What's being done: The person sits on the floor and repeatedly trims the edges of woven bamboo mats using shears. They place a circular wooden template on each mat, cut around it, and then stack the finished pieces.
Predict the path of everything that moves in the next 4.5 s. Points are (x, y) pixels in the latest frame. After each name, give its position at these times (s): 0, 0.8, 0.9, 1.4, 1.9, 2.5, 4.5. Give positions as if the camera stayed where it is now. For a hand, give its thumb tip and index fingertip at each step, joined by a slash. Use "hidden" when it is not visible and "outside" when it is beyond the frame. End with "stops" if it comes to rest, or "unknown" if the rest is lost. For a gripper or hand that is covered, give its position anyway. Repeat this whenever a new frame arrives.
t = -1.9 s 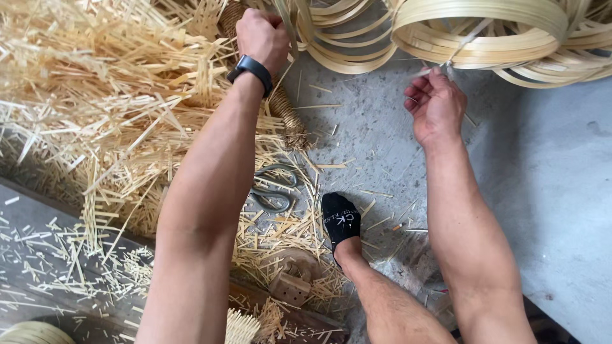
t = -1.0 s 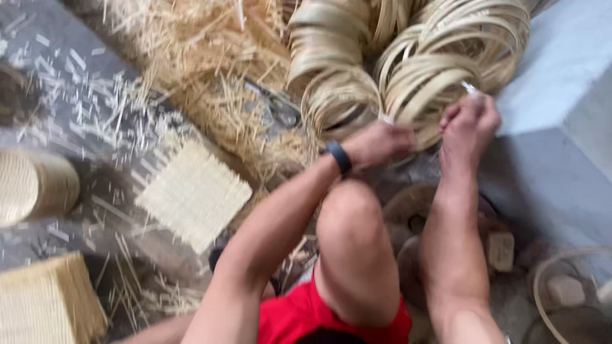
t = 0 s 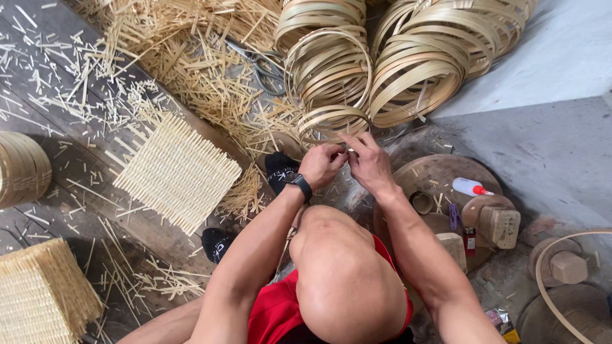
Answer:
bundle of wide bamboo hoops: (440, 53) (440, 53) (440, 53) (422, 90) (429, 95) (451, 127) (318, 14)
white tie strap: (421, 100) (423, 93) (430, 108) (445, 170) (449, 181) (415, 230) hidden
left hand: (347, 156)/(345, 150) (260, 177)/(258, 171) (263, 175)/(261, 169) (317, 162)/(307, 137) (321, 171)/(297, 131) (382, 217)/(425, 159) (128, 158)/(129, 151)
right hand: (351, 152)/(341, 132) (424, 99)/(410, 109) (435, 119)/(421, 123) (467, 200)/(454, 214) (481, 240)/(485, 254) (423, 286)/(433, 298) outside

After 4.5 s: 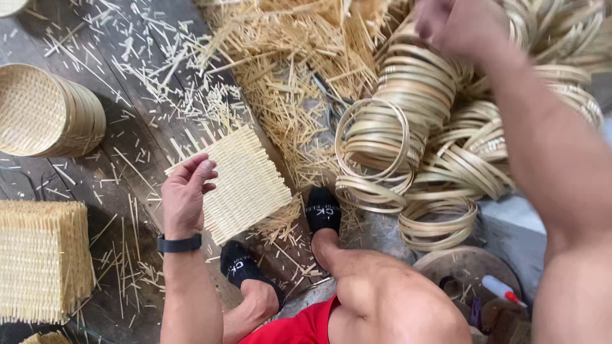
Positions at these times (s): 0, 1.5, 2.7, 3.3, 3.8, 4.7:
bundle of wide bamboo hoops: (478, 153) (478, 167) (482, 143) stops
left hand: (207, 164)/(207, 157) (195, 212)/(196, 200) (204, 206)/(202, 196) (265, 198)/(261, 180) (240, 168)/(267, 162) (196, 144)/(254, 175)
right hand: (404, 56)/(411, 48) (499, 152)/(491, 157) (585, 117)/(589, 117) unknown

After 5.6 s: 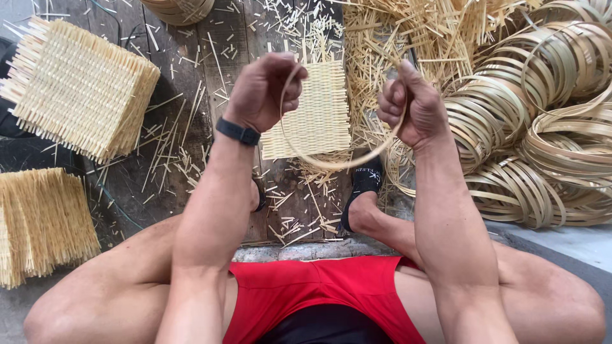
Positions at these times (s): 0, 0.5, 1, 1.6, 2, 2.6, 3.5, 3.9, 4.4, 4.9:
thin bamboo hoop: (344, 105) (325, 80) (308, 73) (303, 113) (301, 114) (304, 113) (311, 111) (307, 122) (303, 105) (300, 112)
left hand: (288, 57)/(291, 71) (258, 52)/(278, 73) (244, 63)/(265, 68) (266, 118)/(262, 114) (266, 116)/(262, 114) (268, 117)/(263, 114) (306, 81)/(304, 76) (302, 82)/(302, 89) (308, 94)/(296, 73) (305, 158)/(308, 144)
right hand: (405, 63)/(401, 98) (391, 55)/(380, 84) (369, 72)/(355, 77) (338, 106)/(340, 101) (334, 106)/(337, 103) (337, 107)/(340, 104) (288, 157)/(286, 116) (315, 83)/(320, 100) (411, 76)/(422, 85) (390, 157)/(403, 133)

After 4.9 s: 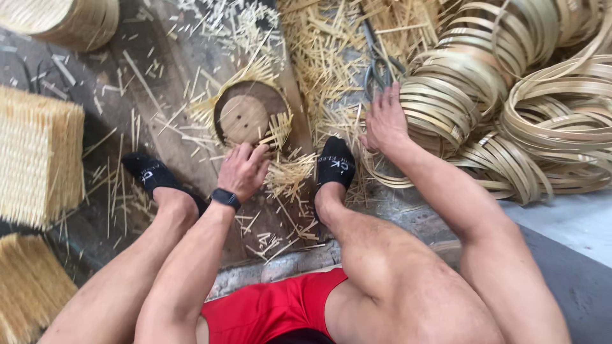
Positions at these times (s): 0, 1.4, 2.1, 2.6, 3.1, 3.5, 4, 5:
thin bamboo hoop: (251, 115) (261, 113) (257, 111) (266, 111) (262, 111) (267, 111) (266, 111) (268, 115)
woven bamboo mat: (251, 113) (262, 110) (257, 108) (265, 109) (260, 107) (265, 107) (264, 110) (267, 114)
round wooden template: (249, 117) (261, 113) (258, 110) (266, 109) (264, 111) (269, 111) (268, 112) (270, 117)
metal shears: (378, 59) (349, 94) (324, 96) (310, 85) (318, 85) (319, 84) (320, 83) (305, 82)
left hand: (267, 163)/(266, 148) (281, 141)/(264, 91) (287, 124)/(245, 86) (288, 132)/(266, 87) (277, 134)/(266, 86) (290, 135)/(263, 90) (280, 142)/(276, 91) (271, 148)/(278, 99)
right hand: (362, 140)/(373, 110) (338, 113)/(352, 112) (326, 113)/(348, 96) (330, 96)/(347, 84) (341, 89)/(351, 87) (344, 88)/(352, 85) (333, 92)/(348, 80) (335, 86)/(342, 77)

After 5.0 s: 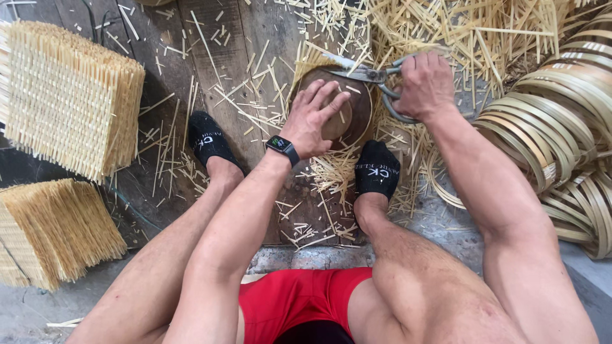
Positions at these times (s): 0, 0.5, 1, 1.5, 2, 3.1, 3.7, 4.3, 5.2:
thin bamboo hoop: (331, 107) (331, 107) (329, 108) (327, 108) (334, 120) (332, 100) (322, 104) (291, 96) outside
woven bamboo mat: (330, 105) (331, 105) (329, 108) (327, 108) (334, 120) (332, 100) (320, 102) (293, 96) outside
round wooden template: (332, 109) (331, 106) (330, 107) (328, 108) (334, 123) (329, 100) (329, 106) (395, 104) (275, 99)
metal shears: (379, 76) (393, 81) (393, 82) (440, 47) (445, 48) stops
left hand: (325, 142)/(347, 93) (343, 136)/(340, 83) (339, 139)/(343, 84) (343, 133)/(331, 86) (336, 79)/(328, 74) (311, 134)/(312, 132) (292, 106)/(298, 88) (267, 76)/(254, 74) outside
right hand: (409, 83)/(419, 74) (417, 84)/(431, 85) (409, 91)/(426, 85) (435, 72)/(447, 76) (367, 112)/(373, 110) (364, 122)/(364, 123) (321, 135)/(354, 77) (441, 110)/(404, 84) (377, 108)/(358, 124)

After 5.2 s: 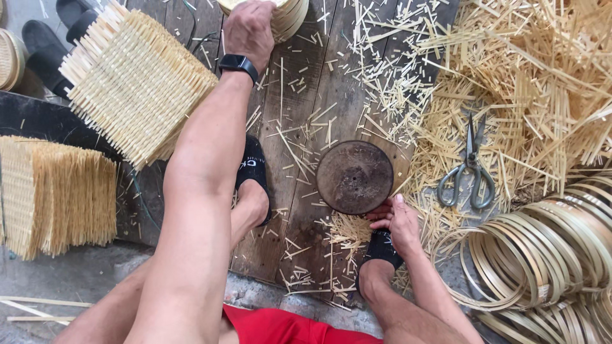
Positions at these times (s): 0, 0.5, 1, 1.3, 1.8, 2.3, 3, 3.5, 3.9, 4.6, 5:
woven bamboo mat: (134, 88) (134, 88) (133, 82) (136, 84) (158, 91) (165, 104) (351, 165) (345, 185) stops
thin bamboo hoop: hidden hidden hidden hidden hidden hidden hidden hidden outside outside (457, 244)
left hand: (265, 9)/(273, 4) (259, 42)/outside (169, 108)/(146, 82) (161, 122)/(154, 124) (208, 145)/(179, 101) (124, 96)/(108, 57) (315, 161)/(303, 150) (286, 162)/(270, 144) (265, 141)/(247, 122) (321, 155)/(315, 134) (392, 168)/(402, 183)
right hand: (401, 195)/(378, 201) (391, 192)/(379, 194) (382, 190)/(372, 193) (384, 188)/(373, 189) (385, 188)/(376, 188) (388, 187)/(379, 186) (383, 182)/(387, 178) (538, 248)/(544, 246) (594, 280)/(602, 279) outside (580, 248)/(526, 245)

